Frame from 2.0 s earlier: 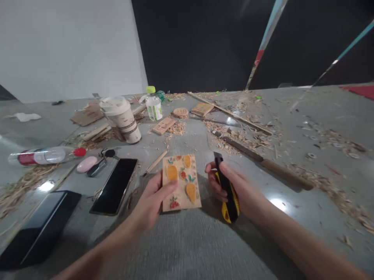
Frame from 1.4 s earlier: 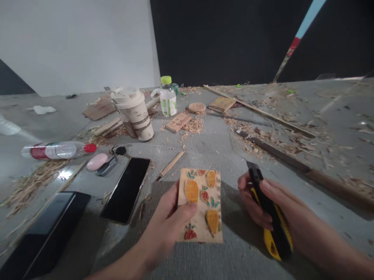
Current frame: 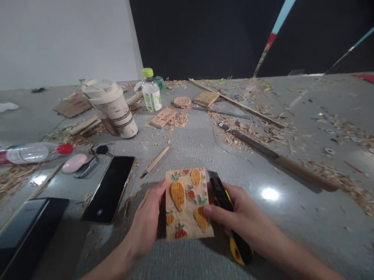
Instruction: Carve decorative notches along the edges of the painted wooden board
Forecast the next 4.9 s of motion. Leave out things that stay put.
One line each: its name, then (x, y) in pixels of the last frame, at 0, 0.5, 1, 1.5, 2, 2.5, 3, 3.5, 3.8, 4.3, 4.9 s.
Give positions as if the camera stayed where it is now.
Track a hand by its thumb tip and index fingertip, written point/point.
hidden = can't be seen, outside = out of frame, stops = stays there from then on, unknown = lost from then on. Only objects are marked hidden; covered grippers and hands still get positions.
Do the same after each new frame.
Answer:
wooden board painted with fruit: (188, 204) (187, 209) (184, 209) (182, 205) (181, 203) (177, 198) (177, 198) (177, 198) (177, 197) (177, 205) (177, 203)
yellow and black utility knife: (230, 218) (233, 220) (244, 197) (245, 192) (244, 190) (233, 189) (228, 200) (228, 201) (228, 200) (227, 199) (224, 196)
left hand: (172, 179)/(192, 184) (190, 195)/(189, 188) (188, 193)/(182, 188) (186, 191)/(180, 184) (183, 190)/(179, 180) (189, 194)/(179, 184) (191, 199)/(179, 189) (186, 198)/(180, 189) (188, 201)/(179, 189) (193, 204)/(178, 187) (194, 200)/(174, 182)
right hand: (197, 204)/(203, 203) (201, 201)/(205, 207) (220, 179)/(216, 184) (223, 186)/(221, 185) (224, 185)/(222, 182) (219, 191)/(219, 189) (217, 202)/(218, 200) (221, 201)/(218, 198) (221, 201)/(216, 193) (222, 199)/(213, 189) (219, 197)/(211, 190)

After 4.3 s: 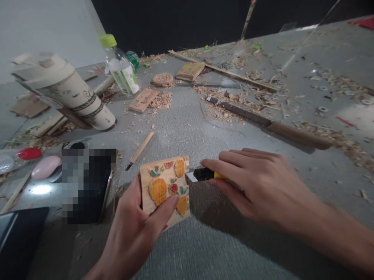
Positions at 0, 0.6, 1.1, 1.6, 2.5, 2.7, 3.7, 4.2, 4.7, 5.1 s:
yellow and black utility knife: (219, 176) (216, 173) (220, 171) (223, 174) (224, 174) (224, 176) (221, 174) (226, 168) (219, 174) (218, 175)

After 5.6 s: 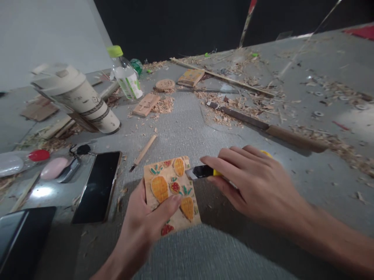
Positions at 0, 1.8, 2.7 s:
wooden board painted with fruit: (171, 194) (165, 188) (172, 199)
yellow and black utility knife: (223, 169) (224, 178) (216, 196)
left hand: (187, 187)/(173, 175) (161, 171)/(165, 160) (180, 185)/(176, 173)
right hand: (211, 174)/(204, 166) (214, 169)/(221, 182) (205, 180)/(222, 195)

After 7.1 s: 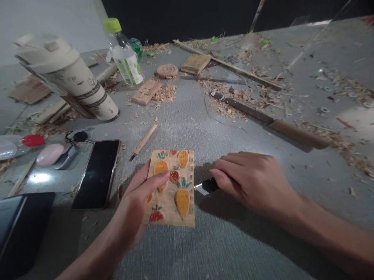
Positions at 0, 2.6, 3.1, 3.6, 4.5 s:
wooden board painted with fruit: (171, 187) (160, 174) (161, 169) (158, 163) (161, 161)
yellow and black utility knife: (216, 184) (216, 188) (218, 187) (216, 172) (210, 175)
left hand: (173, 169)/(175, 159) (159, 160)/(163, 159) (153, 160)/(153, 149) (153, 161)/(146, 140) (172, 164)/(148, 140)
right hand: (211, 169)/(222, 181) (202, 203)/(212, 189) (203, 205)/(208, 187) (202, 183)/(205, 170) (204, 185)/(202, 174)

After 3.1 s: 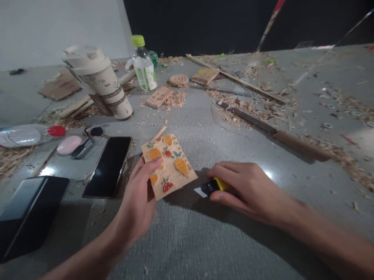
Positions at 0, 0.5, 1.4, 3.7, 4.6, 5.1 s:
wooden board painted with fruit: (169, 165) (168, 158) (174, 157) (184, 166) (182, 168) (183, 169)
yellow and black utility knife: (221, 184) (220, 172) (214, 175) (264, 149) stops
round wooden disc with red design: hidden hidden outside hidden (238, 178) (236, 181)
left hand: (164, 154)/(162, 147) (165, 155)/(158, 138) (180, 160)/(159, 138) (185, 163)/(171, 146) (185, 166)/(168, 146) (188, 167)/(170, 147)
right hand: (207, 199)/(211, 186) (206, 182)/(209, 171) (207, 184)/(206, 174) unknown

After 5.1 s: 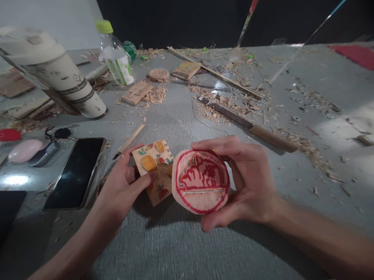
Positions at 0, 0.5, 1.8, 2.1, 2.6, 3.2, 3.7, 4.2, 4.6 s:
wooden board painted with fruit: (155, 170) (153, 185) (148, 179) stops
round wooden disc with red design: (201, 182) (201, 185) (194, 191) (195, 191) (197, 181) (183, 181) (183, 182) (170, 208) (169, 208)
left hand: (162, 168)/(147, 146) (158, 174)/(145, 145) (169, 222)/(189, 209) (171, 222)/(185, 210) (160, 210)/(172, 187) (168, 203)/(176, 193) (167, 201)/(176, 191) (166, 182)/(171, 183) (165, 182)/(169, 186)
right hand: (196, 232)/(214, 155) (197, 234)/(213, 150) (190, 237)/(193, 158) (189, 233)/(195, 158) (194, 227)/(216, 149) (188, 216)/(202, 162) (189, 220)/(196, 163) (183, 241)/(172, 191) (183, 244)/(172, 186)

